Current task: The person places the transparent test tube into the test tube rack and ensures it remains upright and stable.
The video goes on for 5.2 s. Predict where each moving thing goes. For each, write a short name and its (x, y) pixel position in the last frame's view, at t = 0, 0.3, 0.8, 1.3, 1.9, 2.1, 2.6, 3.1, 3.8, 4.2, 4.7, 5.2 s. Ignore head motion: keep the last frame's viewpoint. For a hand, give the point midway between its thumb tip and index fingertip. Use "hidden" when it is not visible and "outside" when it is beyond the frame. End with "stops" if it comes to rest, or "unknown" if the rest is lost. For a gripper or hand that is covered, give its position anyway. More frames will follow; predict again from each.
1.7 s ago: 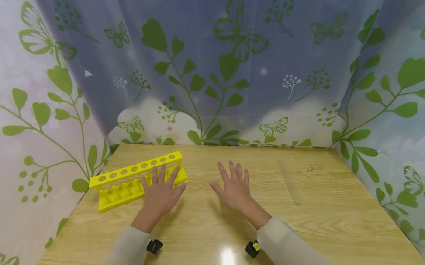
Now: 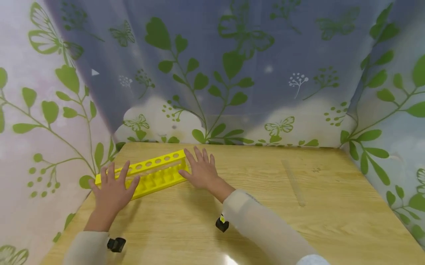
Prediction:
yellow test tube rack: (143, 177) (143, 177) (143, 177) (143, 177) (143, 177) (143, 177) (143, 177) (145, 176) (146, 177) (149, 177) (155, 178) (162, 179)
left hand: (138, 167) (128, 169) (120, 170) (122, 173) (122, 173) (121, 173) (121, 173) (121, 174) (123, 174) (126, 174) (130, 175) (137, 173)

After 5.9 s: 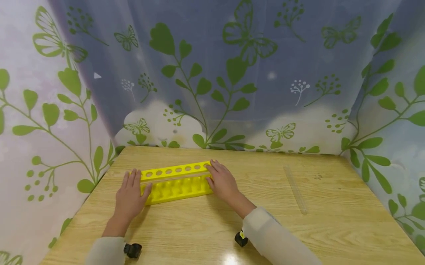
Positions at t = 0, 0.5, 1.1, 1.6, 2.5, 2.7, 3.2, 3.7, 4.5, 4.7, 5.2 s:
yellow test tube rack: (174, 183) (183, 183) (189, 185) (195, 185) (201, 187) (203, 188) (206, 189) (209, 190) (215, 194) (217, 194) (219, 196)
left hand: (148, 175) (157, 175) (163, 175) (168, 175) (175, 177) (176, 177) (179, 177) (182, 179) (188, 181) (189, 182) (191, 183)
right hand: (207, 170) (215, 173) (221, 175) (226, 176) (233, 179) (235, 179) (238, 181) unknown

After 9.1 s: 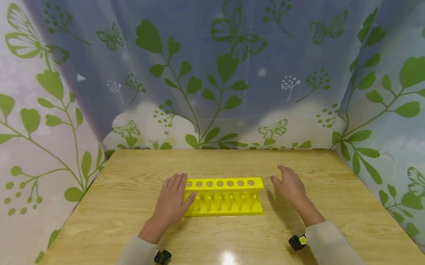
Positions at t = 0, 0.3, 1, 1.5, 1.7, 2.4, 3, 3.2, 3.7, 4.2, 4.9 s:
transparent test tube: (290, 185) (290, 185) (290, 185) (290, 185) (290, 185) (290, 185) (289, 185) (288, 185) (286, 183) (282, 174) (284, 166)
right hand: (272, 169) (273, 169) (276, 169) (275, 170) (275, 171) (281, 172) (282, 180) (282, 180) (281, 175) (277, 168) (279, 159)

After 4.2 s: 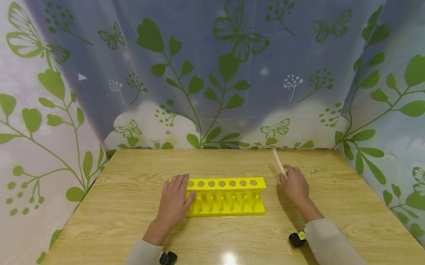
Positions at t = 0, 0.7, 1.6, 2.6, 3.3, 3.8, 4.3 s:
transparent test tube: (284, 174) (287, 166) (285, 155) (287, 154) (289, 153) stops
right hand: (279, 167) (281, 159) (280, 155) (283, 156) stops

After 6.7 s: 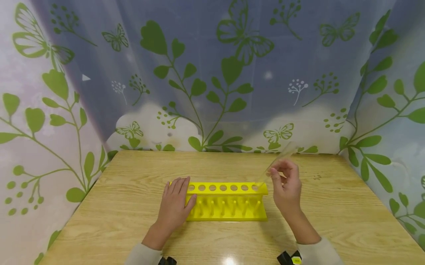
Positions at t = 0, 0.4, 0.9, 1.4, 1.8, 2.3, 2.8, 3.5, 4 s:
transparent test tube: (275, 165) (271, 168) (266, 172) (264, 176) (262, 178) (261, 179) (261, 179) (259, 180) (257, 180)
right hand: (272, 164) (268, 166) (265, 167) (264, 168) (262, 169) (262, 170) (261, 171) (259, 172) (258, 172)

